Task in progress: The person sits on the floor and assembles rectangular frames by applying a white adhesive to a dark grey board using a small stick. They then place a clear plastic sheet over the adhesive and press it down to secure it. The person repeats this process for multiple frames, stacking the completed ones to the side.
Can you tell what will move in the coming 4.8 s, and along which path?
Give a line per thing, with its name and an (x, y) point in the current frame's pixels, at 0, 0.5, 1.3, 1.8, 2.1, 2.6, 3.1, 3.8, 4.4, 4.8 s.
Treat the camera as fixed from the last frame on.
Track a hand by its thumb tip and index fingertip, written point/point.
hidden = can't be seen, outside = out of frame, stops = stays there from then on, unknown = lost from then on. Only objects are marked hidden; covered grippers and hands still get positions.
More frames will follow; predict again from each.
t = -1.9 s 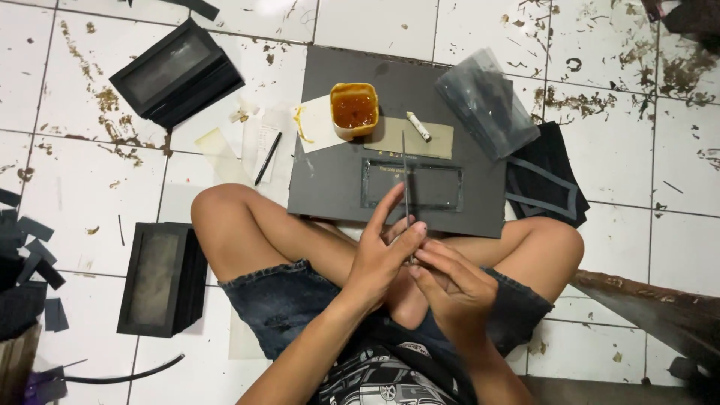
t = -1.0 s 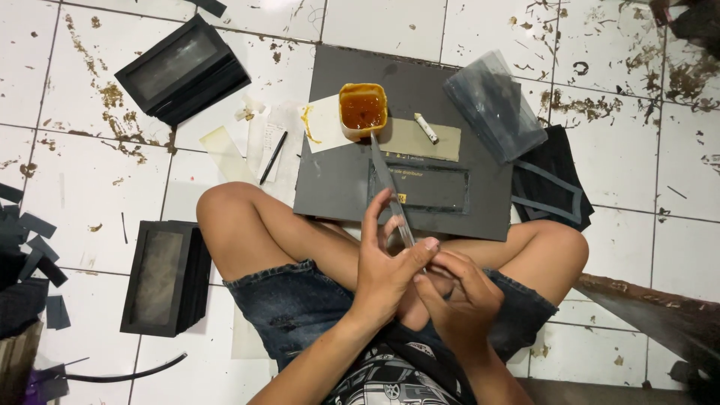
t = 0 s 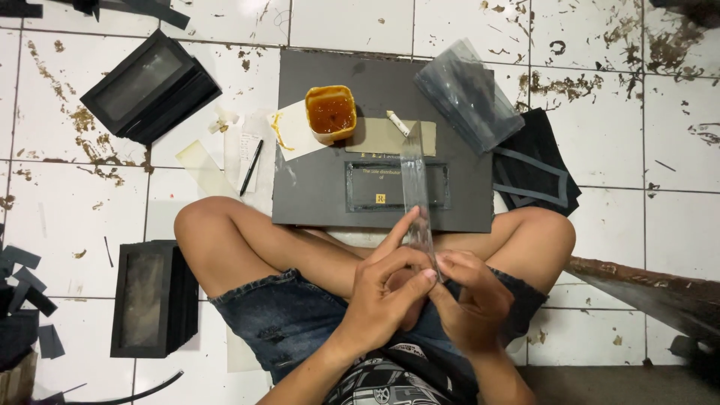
clear plastic sheet: (417, 198) (406, 216) (407, 245) (402, 227) (411, 201) (408, 186) (401, 184) stops
clear plastic sheet: hidden (469, 216) (479, 95) stops
left hand: (430, 280)/(434, 276) (349, 223)/(354, 226) (350, 232)/(354, 239) (355, 220)/(362, 211) (360, 195)/(366, 185) (357, 185)/(364, 177) (357, 184)/(364, 176) (361, 182)/(364, 175) (351, 181)/(353, 168) (351, 181)/(354, 168)
right hand: (424, 279)/(438, 268) (552, 233)/(539, 231) (501, 205)/(432, 205) (458, 213)/(444, 203) (477, 189)/(473, 174) (463, 183)/(464, 169) (450, 188)/(452, 171) (447, 189)/(445, 175) stops

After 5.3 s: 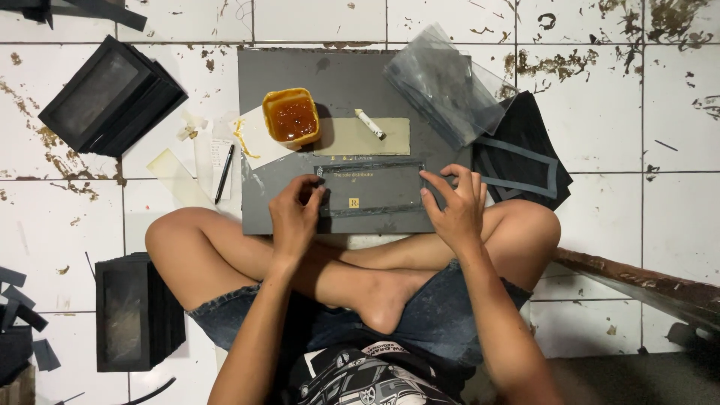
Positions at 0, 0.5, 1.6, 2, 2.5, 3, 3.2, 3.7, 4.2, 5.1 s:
left hand: (322, 191)/(321, 181) (318, 192)/(318, 175) (313, 188)/(319, 178) (303, 189)/(317, 180) (327, 214)/(322, 176) (328, 215)/(323, 176) (324, 209)/(323, 177) (328, 215)/(321, 178) stops
right hand: (423, 189)/(421, 176) (422, 191)/(421, 175) (406, 195)/(414, 169) (325, 213)/(320, 182) (333, 248)/(334, 211) (414, 235)/(426, 207) (425, 215)/(438, 184) (420, 198)/(425, 168) (414, 190)/(421, 159) (437, 190)/(451, 165)

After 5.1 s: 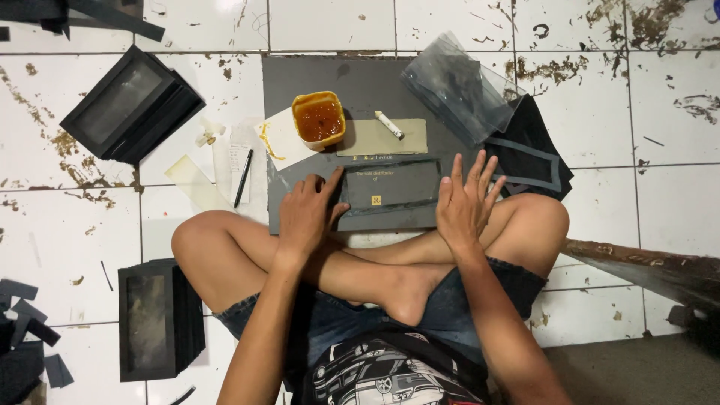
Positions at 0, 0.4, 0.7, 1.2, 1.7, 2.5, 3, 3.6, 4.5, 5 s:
clear plastic sheet: (389, 186) (396, 191) (397, 192) (405, 195) (393, 195) (394, 197) (388, 202) (378, 191) (374, 200) (374, 188)
black rectangular frame: (389, 186) (396, 191) (396, 192) (404, 195) (393, 195) (394, 197) (388, 202) (378, 191) (374, 200) (374, 188)
left hand: (347, 204)/(341, 168) (346, 208)/(340, 180) (349, 198)/(332, 181) (342, 208)/(358, 193) (349, 212)/(358, 187) (338, 195)/(337, 172) (347, 197)/(342, 184) (340, 219)/(319, 187) (401, 199)/(415, 170) (402, 178)/(409, 157)
right hand: (445, 180)/(457, 157) (453, 212)/(455, 191) (450, 204)/(460, 191) (451, 200)/(450, 184) (411, 213)/(421, 183) (456, 220)/(472, 196) (449, 211)/(456, 196) (350, 252)/(349, 214) (422, 197)/(419, 171) (428, 212)/(424, 186)

